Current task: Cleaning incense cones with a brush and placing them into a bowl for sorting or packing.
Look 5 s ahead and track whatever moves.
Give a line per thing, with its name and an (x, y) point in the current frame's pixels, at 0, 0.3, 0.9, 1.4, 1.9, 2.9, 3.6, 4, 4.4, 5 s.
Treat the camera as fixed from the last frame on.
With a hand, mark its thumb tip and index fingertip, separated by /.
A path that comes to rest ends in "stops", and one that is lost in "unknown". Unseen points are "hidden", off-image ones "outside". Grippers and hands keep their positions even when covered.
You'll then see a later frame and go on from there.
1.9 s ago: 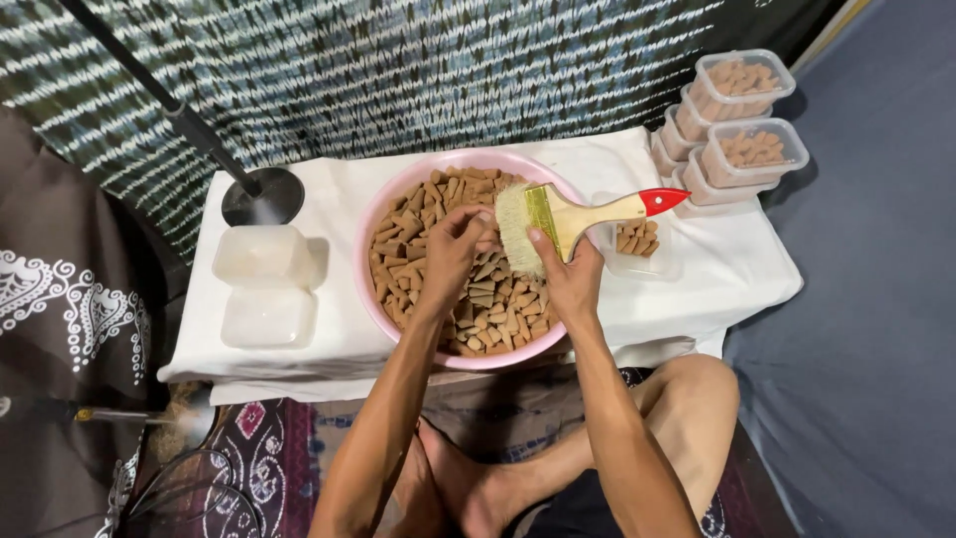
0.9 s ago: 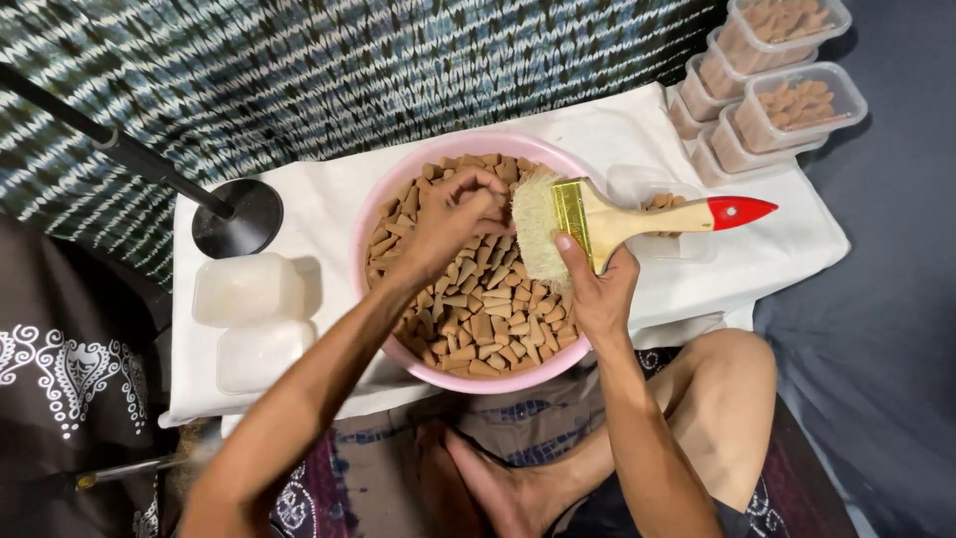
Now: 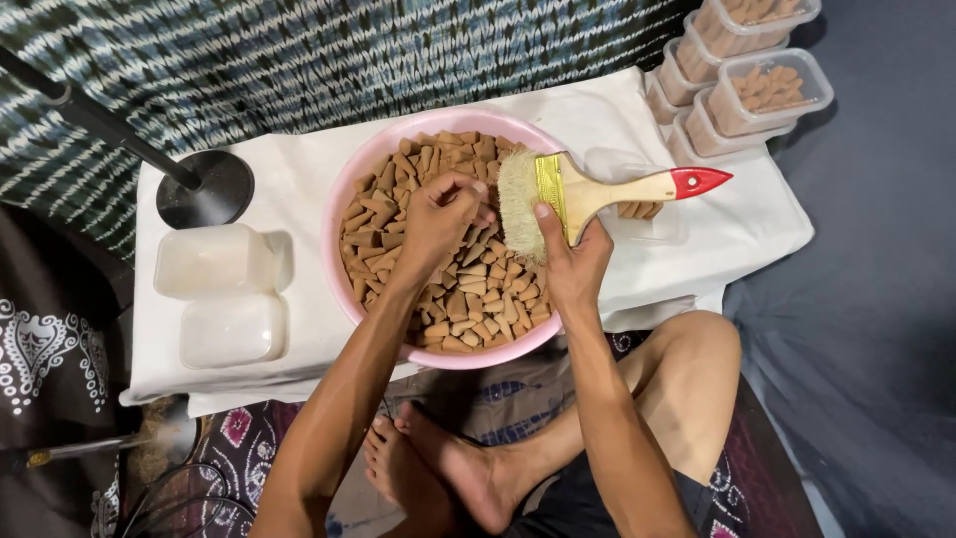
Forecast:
wide wooden paintbrush with red handle tip: (586, 196) (583, 198) (572, 205) (560, 206) (570, 199) (553, 197) (529, 222) (557, 202) (526, 216) (513, 206)
small brown incense cone: (491, 196) (486, 183) (487, 195) (471, 202) (480, 191) (487, 185) (466, 181) (475, 190) (460, 181) (457, 179)
left hand: (479, 191)/(487, 188) (476, 185)/(479, 178) (480, 191)/(474, 182) (460, 189)/(456, 197) (469, 188)/(468, 182) (470, 189)/(471, 178) (469, 182)/(463, 176) (464, 178)/(461, 190) (460, 178)/(459, 194) (451, 177)/(453, 190)
right hand: (540, 211)/(547, 211) (540, 212)/(546, 208) (528, 214)/(546, 222) (516, 216)/(538, 227) (526, 210)/(546, 226) (523, 211)/(547, 231) (490, 228)/(512, 230) (525, 212)/(546, 229) (498, 227)/(510, 223) (503, 218)/(512, 213)

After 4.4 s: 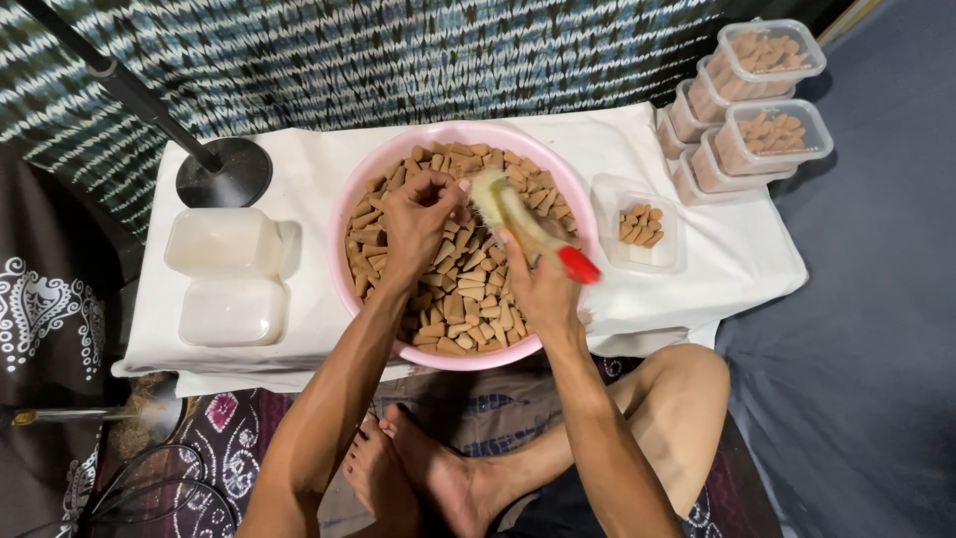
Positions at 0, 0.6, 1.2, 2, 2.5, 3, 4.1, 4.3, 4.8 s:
wide wooden paintbrush with red handle tip: (526, 226) (513, 215) (569, 227) (733, 231) (815, 242) (802, 240) (789, 239) stops
small brown incense cone: (465, 187) (462, 185) (479, 197) (631, 217) (640, 232) (631, 237) (630, 239) (627, 240) (612, 244)
left hand: (465, 184)/(462, 200) (457, 183)/(458, 196) (464, 189)/(462, 197) (624, 226)/(631, 221) (619, 249)/(633, 239) (615, 252)/(621, 249) (616, 245)/(620, 241) (611, 250)/(615, 244) (600, 217)/(600, 210)
right hand: (498, 234)/(510, 231) (503, 225)/(512, 222) (532, 232)/(538, 260) (685, 249)/(695, 250) (761, 249)/(760, 256) (739, 248)/(745, 253) (723, 246)/(730, 249) stops

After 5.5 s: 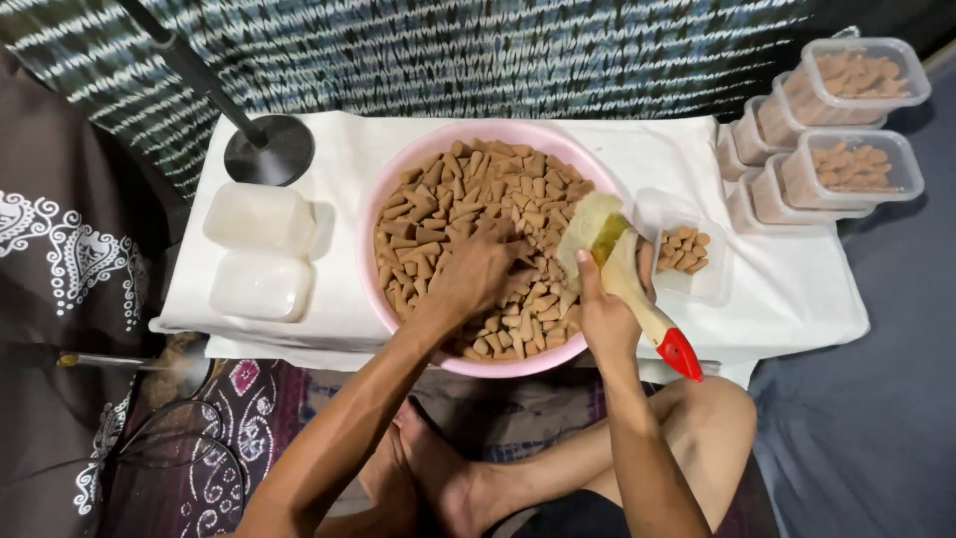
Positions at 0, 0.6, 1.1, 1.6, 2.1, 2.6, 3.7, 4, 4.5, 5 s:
wide wooden paintbrush with red handle tip: (623, 273) (612, 269) (617, 273) (626, 277) (606, 286) (619, 270) (630, 269) (617, 272) (608, 277) (605, 279)
small brown incense cone: hidden hidden (532, 270) (537, 238) (531, 238) (508, 215) (540, 272) (515, 222) (505, 247) (505, 234)
left hand: (528, 272)/(526, 257) (521, 260)/(539, 247) (534, 273)/(538, 263) (530, 249)/(542, 219) (532, 255)/(535, 224) (514, 227)/(506, 206) (534, 288)/(542, 265) (502, 227)/(518, 210) (499, 264)/(507, 263) (495, 254)/(506, 232)
right hand: (583, 254)/(610, 235) (566, 249)/(603, 226) (577, 245)/(616, 231) (584, 249)/(614, 232) (552, 275)/(577, 249) (566, 259)/(592, 242) (585, 252)/(612, 232) (565, 261)/(586, 249) (557, 261)/(581, 249) (554, 267)/(580, 251)

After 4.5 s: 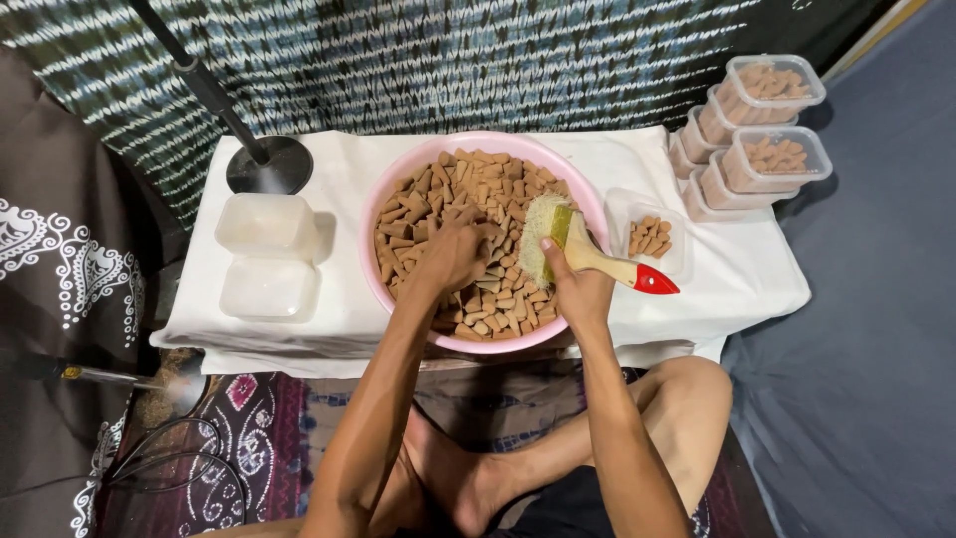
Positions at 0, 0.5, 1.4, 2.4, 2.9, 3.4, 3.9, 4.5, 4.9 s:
wide wooden paintbrush with red handle tip: (587, 254) (585, 256) (607, 255) (587, 259) (588, 258) (584, 261) (594, 258) (581, 261) (591, 262)
small brown incense cone: (490, 235) (490, 223) (523, 237) (509, 222) (511, 220) (507, 223) (515, 233) (503, 223) (508, 226)
left hand: (485, 250)/(492, 249) (481, 243)/(490, 221) (528, 254)/(528, 230) (512, 235)/(517, 213) (512, 231)/(517, 205) (513, 234)/(516, 210) (515, 248)/(517, 224) (505, 232)/(511, 211) (510, 236)/(518, 213)
right hand: (540, 241)/(562, 230) (538, 246)/(561, 232) (561, 236)/(579, 214) (530, 259)/(547, 234) (533, 252)/(551, 227) (527, 260)/(549, 234) (535, 247)/(553, 227) (528, 262)/(544, 237) (535, 263)/(558, 232)

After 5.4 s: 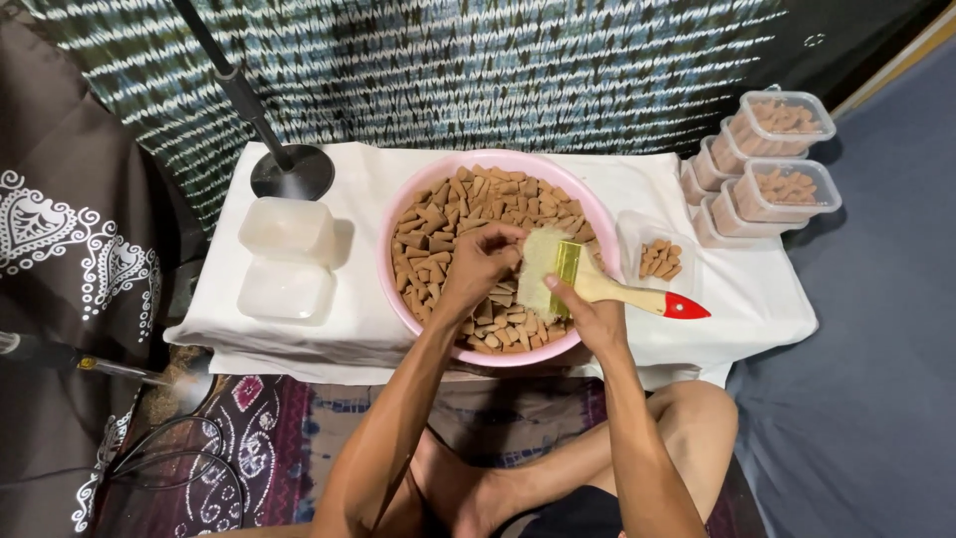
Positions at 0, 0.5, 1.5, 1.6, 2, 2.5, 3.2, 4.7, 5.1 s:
wide wooden paintbrush with red handle tip: (597, 285) (611, 280) (612, 281) (616, 279) (611, 282) (600, 284) (615, 276) (614, 286) (610, 295)
right hand: (548, 289)/(566, 261) (559, 262)/(584, 235) (563, 265)/(589, 243) (571, 261)/(596, 241) (563, 267)/(587, 245) (552, 275)/(570, 246) (571, 257)/(597, 237) (568, 270)/(579, 243) (568, 285)/(568, 265)

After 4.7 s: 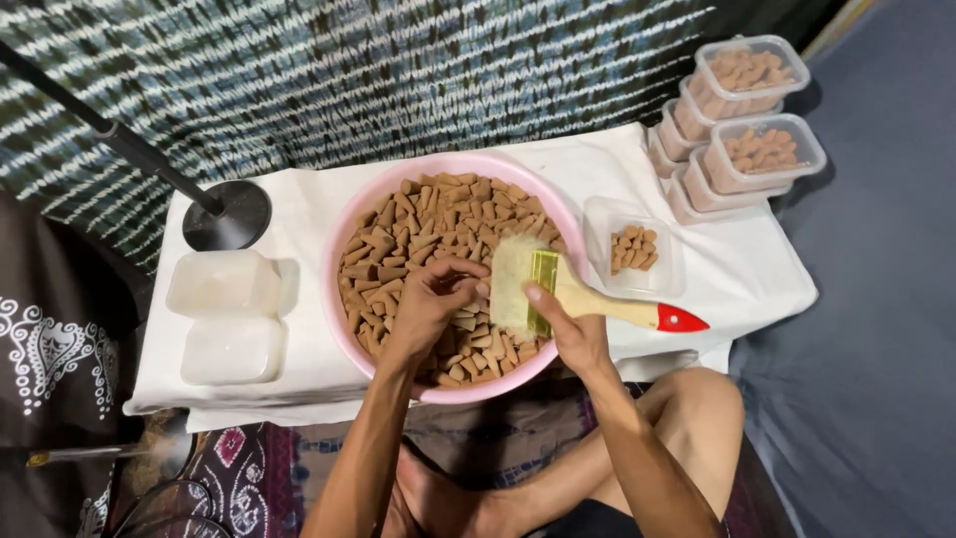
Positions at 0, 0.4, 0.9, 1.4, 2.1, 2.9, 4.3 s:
wide wooden paintbrush with red handle tip: (580, 299) (577, 309) (579, 311) (586, 302) (569, 298) (580, 268) (558, 285)
right hand: (525, 290)/(537, 254) (530, 305)/(528, 280) (525, 302)/(525, 287) (534, 285)/(541, 255) (500, 315)/(517, 268) (517, 283)/(538, 263) (502, 304)/(521, 268)

